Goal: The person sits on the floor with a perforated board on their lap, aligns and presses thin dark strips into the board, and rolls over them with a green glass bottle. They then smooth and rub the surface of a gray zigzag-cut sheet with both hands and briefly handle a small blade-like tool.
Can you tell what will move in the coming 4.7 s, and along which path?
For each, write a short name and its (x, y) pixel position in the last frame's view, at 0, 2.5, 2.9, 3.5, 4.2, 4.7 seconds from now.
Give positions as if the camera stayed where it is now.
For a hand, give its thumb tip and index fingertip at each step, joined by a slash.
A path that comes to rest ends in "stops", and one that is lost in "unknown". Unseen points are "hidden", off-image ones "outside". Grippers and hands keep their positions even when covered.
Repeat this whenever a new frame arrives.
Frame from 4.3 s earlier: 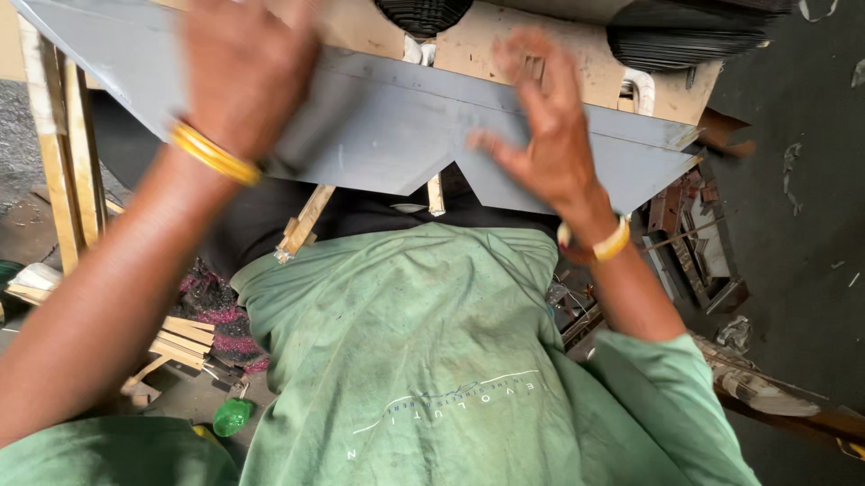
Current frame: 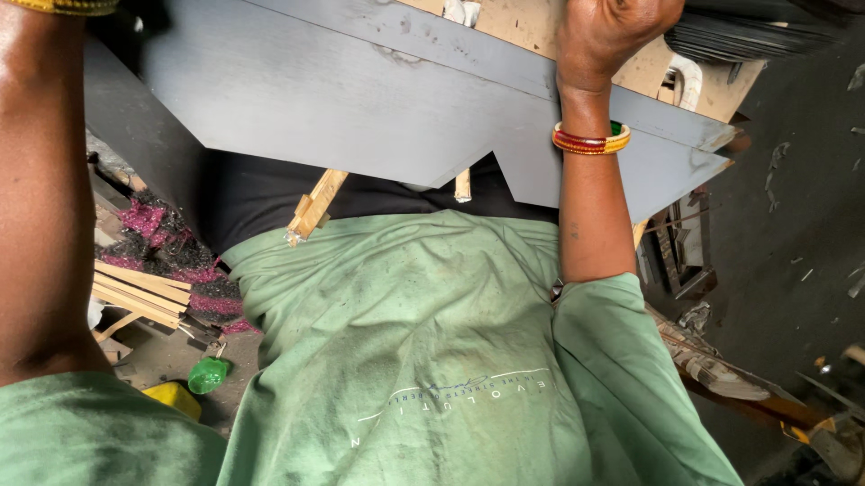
right hand: outside/(613, 17) outside outside outside outside outside

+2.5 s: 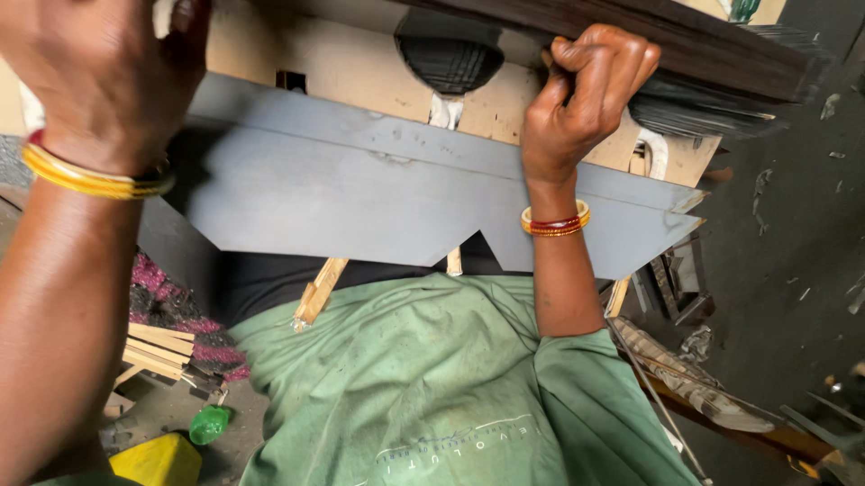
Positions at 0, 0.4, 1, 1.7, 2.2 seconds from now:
right hand: (571, 41)/(564, 66) (555, 60)/(549, 81) (557, 50)/(554, 56) (568, 43)/(557, 59) (545, 27)/(543, 30)

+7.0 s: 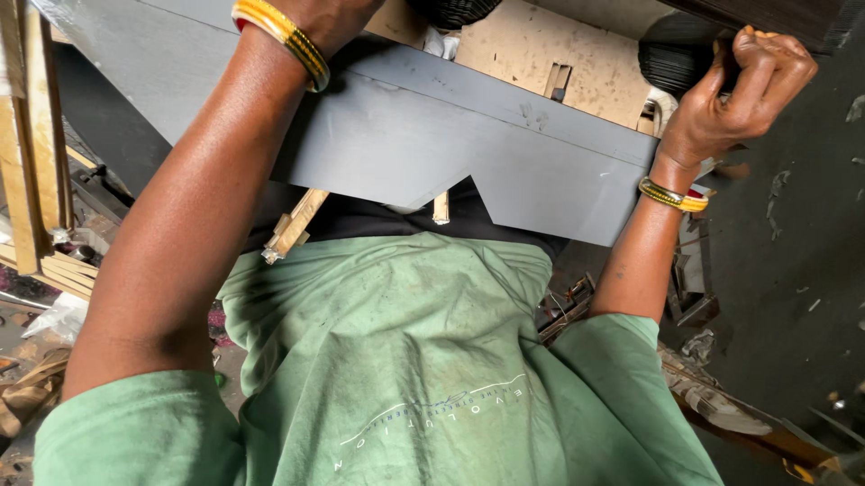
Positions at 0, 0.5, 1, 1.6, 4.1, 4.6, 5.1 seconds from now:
gray V-notched metal sheet: (399, 142) (399, 142) (399, 142) (434, 130) (381, 111) stops
right hand: (728, 40)/(731, 53) (726, 41)/(730, 30) (678, 60)/(701, 36) (475, 197)/(512, 90) outside outside outside

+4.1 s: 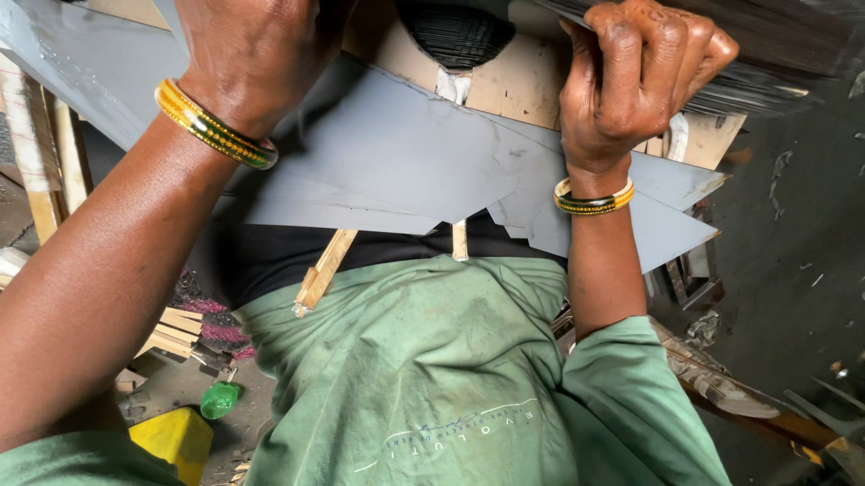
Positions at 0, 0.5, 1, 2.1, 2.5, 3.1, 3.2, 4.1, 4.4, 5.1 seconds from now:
gray V-notched metal sheet: (399, 175) (399, 175) (399, 175) (399, 175) (449, 182) (408, 176) (403, 171) (428, 182) stops
right hand: (568, 7)/(591, 22) (596, 3)/(604, 10) (605, 12)/(611, 15) (621, 121)/(632, 115) (555, 192)/(569, 156) (554, 125)/(649, 43) (552, 117)/(654, 34) (576, 144)/(679, 102) (588, 141)/(679, 96) (622, 129)/(690, 89)

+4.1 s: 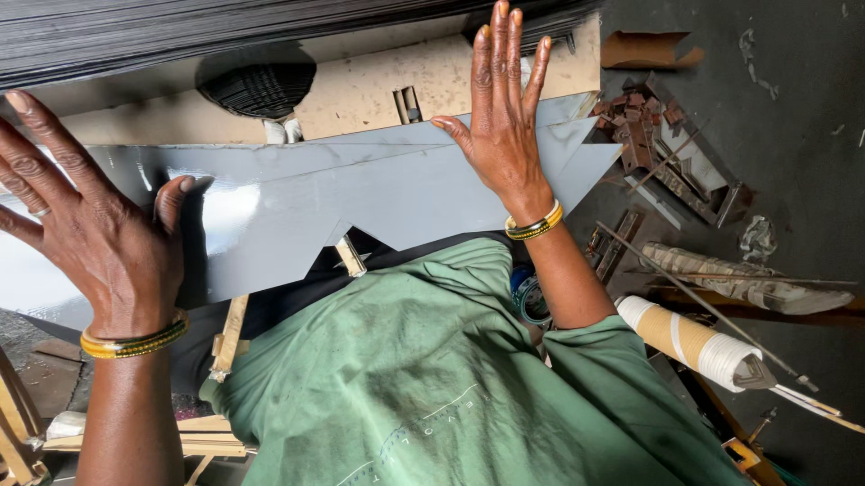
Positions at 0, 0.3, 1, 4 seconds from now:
gray V-notched metal sheet: (304, 213) (303, 209) (295, 214) (343, 194)
left hand: (194, 202)/(25, 126) (197, 195)/(20, 115) (204, 177)/(35, 104) (268, 215)/(258, 207)
right hand: (436, 121)/(485, 43) (452, 113)/(491, 37) (471, 88)/(493, 26) (684, 126)/(666, 121)

